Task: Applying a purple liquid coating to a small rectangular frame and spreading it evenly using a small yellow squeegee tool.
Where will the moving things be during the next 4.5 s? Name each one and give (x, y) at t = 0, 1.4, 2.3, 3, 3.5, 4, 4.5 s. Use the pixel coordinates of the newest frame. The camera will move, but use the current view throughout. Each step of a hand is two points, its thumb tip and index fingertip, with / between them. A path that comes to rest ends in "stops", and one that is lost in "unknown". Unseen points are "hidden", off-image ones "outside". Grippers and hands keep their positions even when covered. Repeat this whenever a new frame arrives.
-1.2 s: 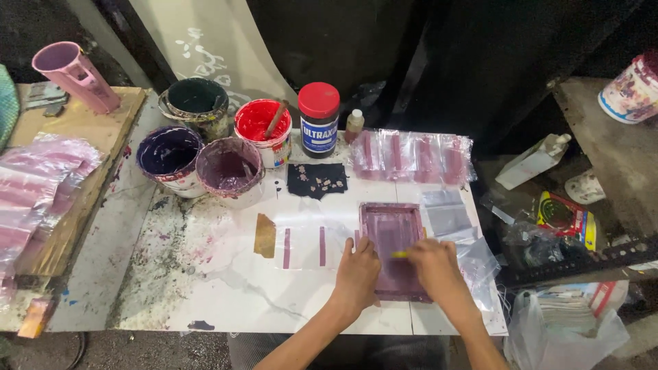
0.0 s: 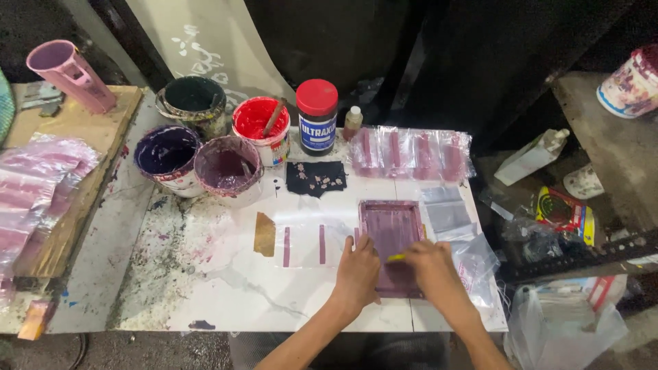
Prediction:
small yellow squeegee: (398, 257) (393, 225) (390, 221) (397, 282) (389, 213) (390, 247) (399, 278)
right hand: (427, 269)/(397, 257) (404, 232)/(393, 225) (407, 230)/(392, 223) (425, 292)/(395, 285) (408, 222)/(393, 215) (406, 252)/(393, 246) (427, 288)/(397, 282)

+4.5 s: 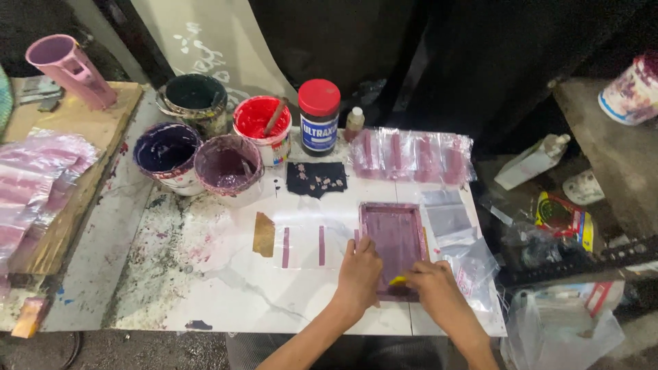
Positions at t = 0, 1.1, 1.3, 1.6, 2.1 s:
small yellow squeegee: (400, 280) (393, 208) stops
left hand: (379, 304)/(371, 264) (379, 306)/(370, 263) (381, 304)/(371, 261) (342, 265)/(356, 244) (341, 272)/(342, 263)
right hand: (427, 290)/(398, 284) (401, 207)/(394, 200) (416, 211)/(407, 202) (432, 250)/(433, 229) (423, 271)/(428, 246)

